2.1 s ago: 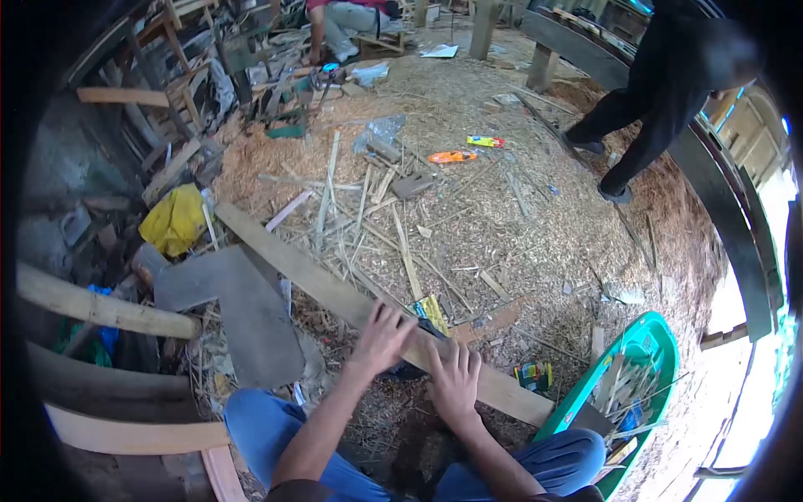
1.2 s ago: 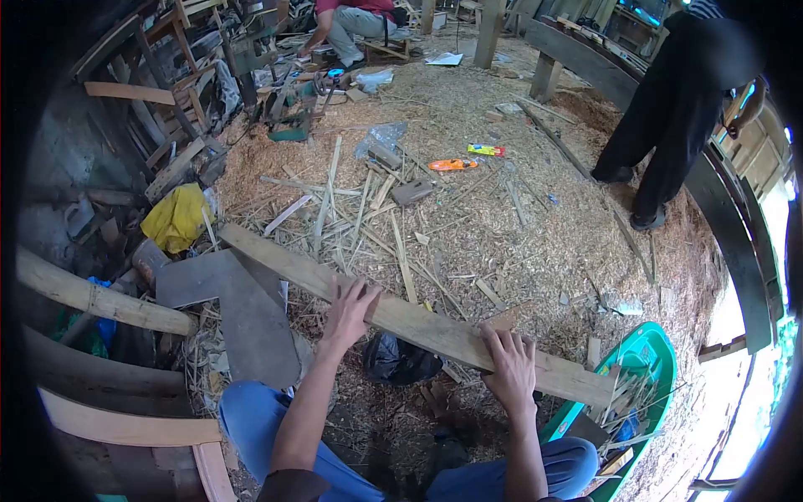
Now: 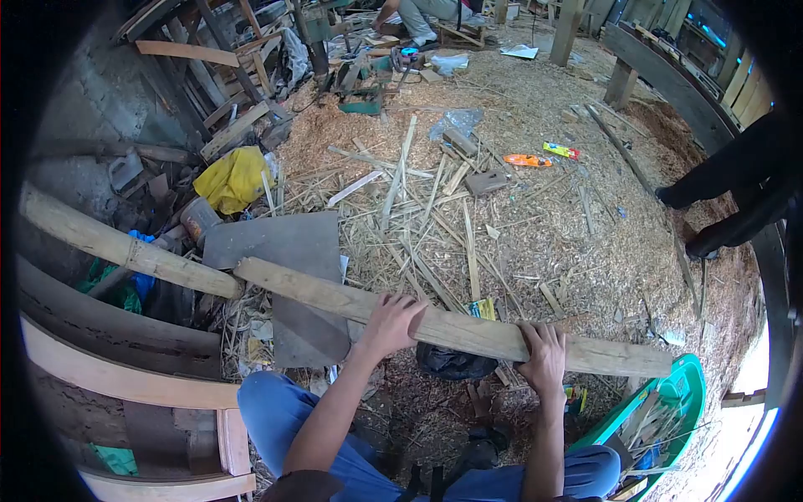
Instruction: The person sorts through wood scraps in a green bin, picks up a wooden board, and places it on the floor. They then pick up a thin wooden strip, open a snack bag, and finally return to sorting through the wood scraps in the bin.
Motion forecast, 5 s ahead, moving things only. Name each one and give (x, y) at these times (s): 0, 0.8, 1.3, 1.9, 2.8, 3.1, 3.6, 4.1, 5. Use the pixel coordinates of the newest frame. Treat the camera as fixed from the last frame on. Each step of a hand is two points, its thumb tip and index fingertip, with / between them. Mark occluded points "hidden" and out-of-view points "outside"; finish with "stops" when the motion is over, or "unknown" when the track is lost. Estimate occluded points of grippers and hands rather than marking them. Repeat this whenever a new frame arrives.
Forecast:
long wooden board: (452, 330) (441, 334) (425, 326) (435, 332) (435, 330) (436, 329) (461, 327) (454, 269) (413, 275)
long thin wooden strip: hidden hidden hidden hidden hidden hidden (510, 378) (530, 342) (411, 343)
black plastic bag: (455, 361) (455, 361) (455, 361) (455, 361) (454, 361) (491, 346) stops
left hand: (416, 344)/(425, 302) (403, 351)/(404, 309) (393, 338)/(390, 304) (419, 348)/(418, 323) (424, 349)/(425, 325) (426, 349)/(425, 325) (440, 348)/(459, 321) (483, 341)/(492, 310) (406, 351)/(410, 340)
right hand: (524, 358)/(522, 325) (481, 344)/(472, 316) (447, 335)/(454, 309) (461, 373)/(486, 344) (481, 376)/(490, 359) (486, 381)/(491, 368) (505, 385)/(514, 377) (586, 386)/(584, 377) (451, 365)/(453, 357)

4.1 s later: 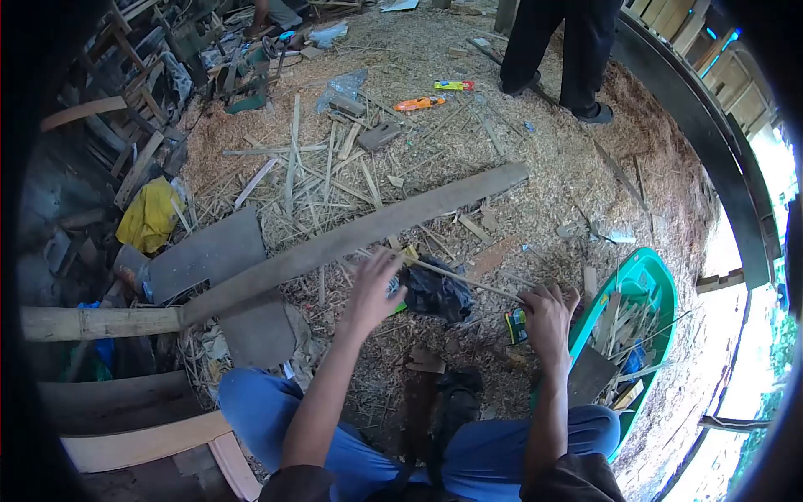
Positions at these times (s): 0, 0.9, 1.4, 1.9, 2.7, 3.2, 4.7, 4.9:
long wooden board: (370, 228) (332, 246) (332, 246) (334, 262) (363, 345) stops
long thin wooden strip: (452, 275) (333, 311) (281, 304) (261, 295) (279, 303) (309, 289) (402, 229) (390, 221)
green and yellow snack bag: (399, 284) (399, 284) (399, 284) (399, 284) (399, 284) (399, 284) (357, 286) (323, 321)
thin wiry stick: hidden hidden hidden hidden hidden hidden (284, 237) (238, 275)
left hand: (404, 288)/(403, 254) (330, 320)/(330, 309) (284, 315)/(295, 298) (274, 308)/(281, 292) (281, 309)/(290, 303) (327, 305)/(335, 292) (334, 285)/(332, 280) (302, 308)/(298, 299)
right hand: (527, 304)/(523, 296) (377, 321)/(376, 312) (324, 303)/(321, 287) (335, 263)/(316, 234) (364, 306)/(375, 294) (379, 328)/(384, 325) (431, 289)/(435, 274) (421, 287)/(424, 271)

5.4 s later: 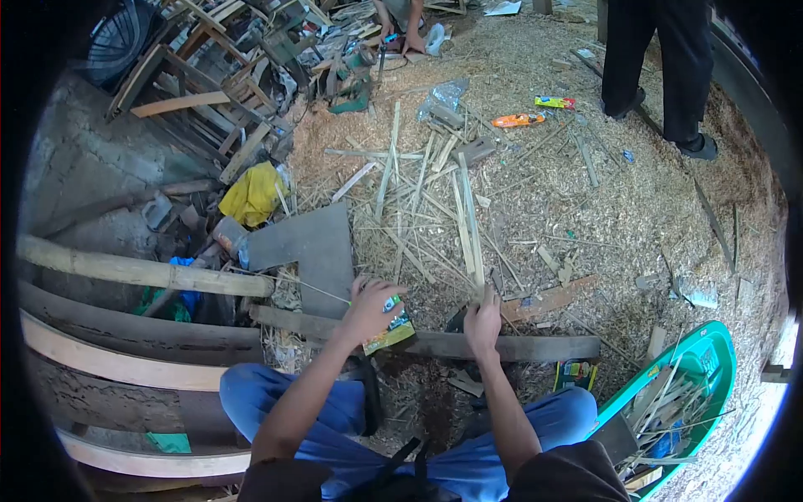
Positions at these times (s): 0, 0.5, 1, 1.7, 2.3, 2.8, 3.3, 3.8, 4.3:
long thin wooden strip: (473, 228) (522, 245) (540, 255) stops
green and yellow snack bag: (388, 326) (444, 331) stops
bunch of long wood slivers: hidden hidden hidden (412, 216) (407, 218) (401, 222) (412, 205) (511, 322) (656, 429)
left hand: (401, 306)/(404, 292) (414, 286)/(418, 273) (377, 261)/(376, 242) (364, 251)/(362, 229) (366, 246)/(366, 231) (363, 234)/(360, 214) (376, 236)/(367, 208) (446, 305)/(450, 270) (566, 416)/(600, 411)
right hand: (475, 303)/(487, 286) (502, 310)/(517, 292) (426, 259)/(454, 234) (383, 258)/(409, 229) (402, 255)/(410, 237) (404, 258)/(407, 228) (411, 256)/(421, 231) (507, 377)/(512, 338) (624, 452)/(655, 438)

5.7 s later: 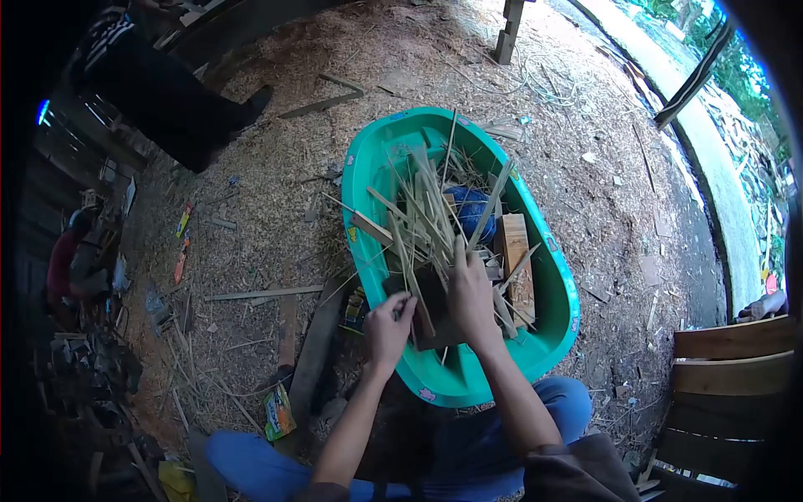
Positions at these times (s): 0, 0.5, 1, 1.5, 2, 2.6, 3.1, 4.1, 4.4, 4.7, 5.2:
bunch of long wood slivers: (437, 232) (427, 236) (427, 229) (428, 222) (427, 227) (418, 218) (426, 229) stops
bunch of thin wood scraps: hidden hidden hidden hidden hidden hidden hidden (233, 398) (226, 395) (215, 399) (206, 408)
left hand: (417, 304)/(406, 296) (423, 299)/(416, 279) (378, 301)/(375, 294) (419, 279)/(411, 266) (405, 291)/(398, 273) (380, 322)/(382, 308) (224, 413)/(220, 400) (211, 427)/(204, 421) (211, 423)/(203, 417) (207, 421)/(199, 416) (198, 443)/(187, 443)
right hand: (449, 277)/(460, 246) (437, 295)/(449, 256) (431, 302)/(410, 268) (457, 270)/(459, 243) (434, 284)/(434, 273) (428, 280)/(428, 243) (275, 388)/(254, 363) (242, 412)/(232, 393) (234, 404)/(225, 387) (223, 410)/(217, 401) (216, 421)/(204, 422)

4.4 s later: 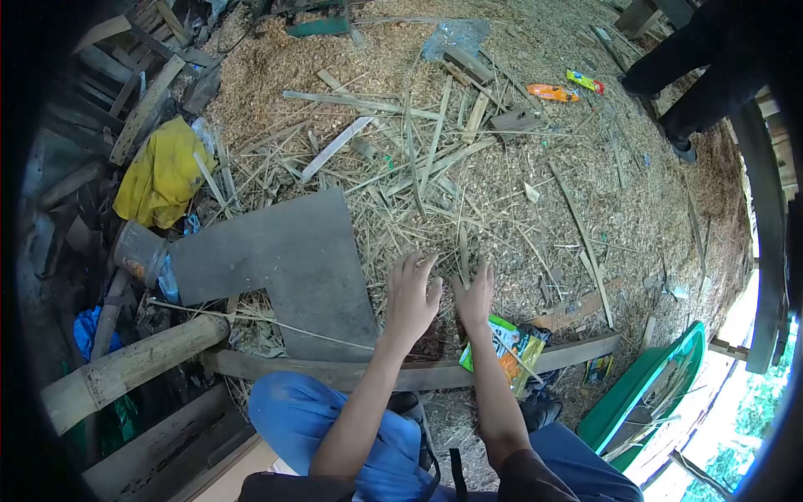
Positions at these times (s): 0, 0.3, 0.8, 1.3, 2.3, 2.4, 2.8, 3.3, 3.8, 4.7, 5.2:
bunch of thin wood scraps: (464, 257) (459, 250) (409, 219) (430, 236) (470, 257) (481, 258) (575, 332) (649, 447) (641, 451) (638, 452) (635, 444)
left hand: (440, 281)/(434, 255) (441, 274)/(434, 248) (358, 255)/(332, 226) (364, 252)/(342, 226) (377, 241)/(358, 217) (402, 242)/(389, 214) (535, 286)/(540, 253) (632, 433)/(653, 402) (644, 469)/(654, 457) (640, 439)/(643, 433) (626, 445)/(636, 440)
right hand: (460, 279)/(480, 256) (452, 274)/(457, 254) (391, 241)/(373, 218) (396, 256)/(415, 210) (466, 281)/(459, 247) (478, 285)/(471, 250) (553, 349)/(548, 320) (633, 454)/(646, 442) (633, 450)/(650, 443) (619, 463)/(645, 454) (624, 450)/(631, 447)

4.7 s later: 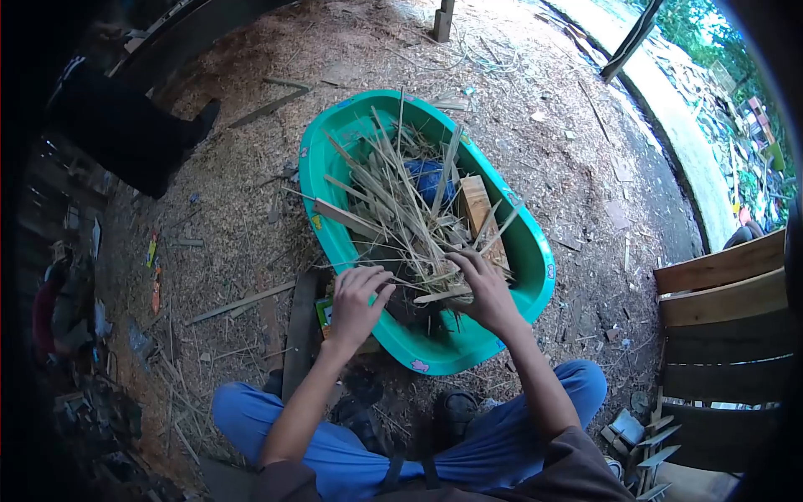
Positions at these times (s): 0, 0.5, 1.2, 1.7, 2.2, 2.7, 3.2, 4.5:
bunch of thin wood scraps: (442, 270) (434, 264) (438, 251) (443, 250) (429, 252) (429, 260) (430, 262) (434, 250)
left hand: (391, 288)/(388, 276) (413, 299)/(416, 273) (413, 300)/(413, 270) (416, 300)/(416, 266) (410, 296)/(412, 271) (397, 287)/(390, 256) (364, 277)/(361, 273) (412, 278)/(394, 242)
right hand: (452, 307)/(449, 254) (446, 282)/(455, 260) (449, 262)/(456, 219) (471, 247)/(471, 234) (441, 276)/(440, 261) (425, 281)/(428, 266) (451, 284)/(447, 271) (485, 284)/(493, 269)

